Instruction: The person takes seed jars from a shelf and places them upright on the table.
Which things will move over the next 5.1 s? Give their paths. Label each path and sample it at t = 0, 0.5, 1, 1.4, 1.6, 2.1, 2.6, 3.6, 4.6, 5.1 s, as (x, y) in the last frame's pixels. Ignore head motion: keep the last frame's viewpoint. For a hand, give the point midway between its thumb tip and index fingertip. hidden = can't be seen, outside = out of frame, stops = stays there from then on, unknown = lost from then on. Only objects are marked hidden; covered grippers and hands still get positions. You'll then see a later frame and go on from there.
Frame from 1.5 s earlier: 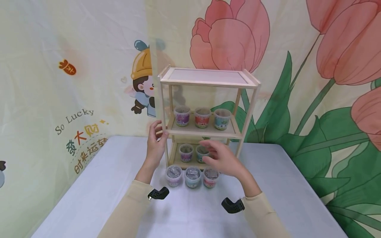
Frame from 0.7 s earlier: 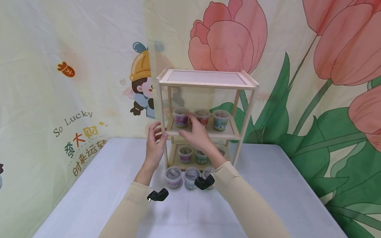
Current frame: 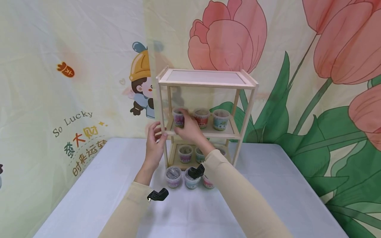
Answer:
seed jar with purple label: (179, 118) (178, 119) (179, 120) (181, 122) (186, 123) (204, 133) (219, 143) (232, 164) (230, 174) (228, 177)
right hand: (175, 118) (175, 118) (175, 119) (177, 122) (183, 124) (201, 135) (217, 145) (229, 166) (227, 177) (226, 180)

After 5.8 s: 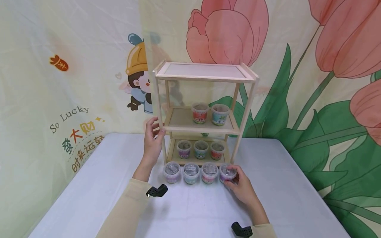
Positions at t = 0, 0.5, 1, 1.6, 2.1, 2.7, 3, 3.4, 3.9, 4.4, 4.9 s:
seed jar with red label: (200, 113) (200, 113) (200, 113) (200, 113) (200, 113) (199, 114) (197, 114) (196, 113) (195, 113) (198, 118) (221, 129)
right hand: (225, 176) (226, 176) (229, 176) (220, 159) (204, 124) (195, 115) (192, 114) (190, 115) (190, 114) (195, 119) (218, 132)

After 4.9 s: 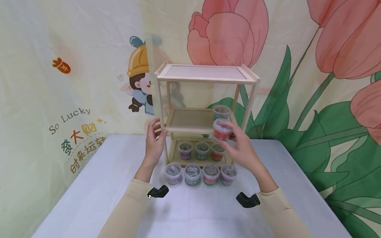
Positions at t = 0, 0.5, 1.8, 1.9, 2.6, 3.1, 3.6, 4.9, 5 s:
seed jar with red label: (222, 130) (238, 140) (250, 165) (250, 166) (247, 170) (246, 173) stops
right hand: (219, 133) (235, 143) (248, 167) (248, 168) (245, 172) (244, 175) stops

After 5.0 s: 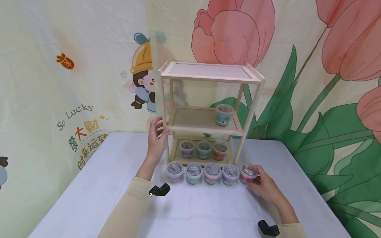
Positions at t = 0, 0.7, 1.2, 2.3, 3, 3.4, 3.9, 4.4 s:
seed jar with teal label: (224, 115) (224, 115) (224, 115) (224, 114) (223, 116) (222, 117) (214, 119) (207, 127)
right hand: (247, 176) (244, 165) (231, 133) (219, 114) (218, 115) (216, 116) (207, 121) (202, 129)

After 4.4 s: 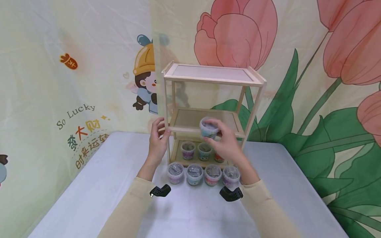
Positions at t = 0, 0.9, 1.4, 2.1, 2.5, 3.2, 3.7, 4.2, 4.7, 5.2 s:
seed jar with teal label: (209, 128) (205, 152) (202, 164) (194, 175) (192, 178) (186, 186) (186, 189) stops
right hand: (203, 130) (199, 155) (195, 167) (187, 179) (184, 182) (179, 191) (179, 193) stops

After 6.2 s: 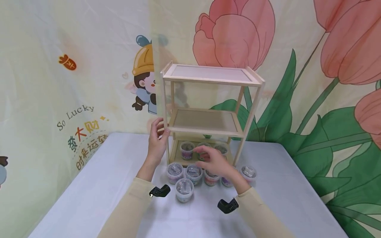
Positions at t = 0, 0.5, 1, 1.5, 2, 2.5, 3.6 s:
seed jar with purple label: (187, 151) (187, 151) (186, 151) (185, 151) (186, 148) (190, 145) (204, 163)
right hand: (193, 158) (187, 148) (183, 150) (183, 151) (182, 149) (187, 147) (202, 167)

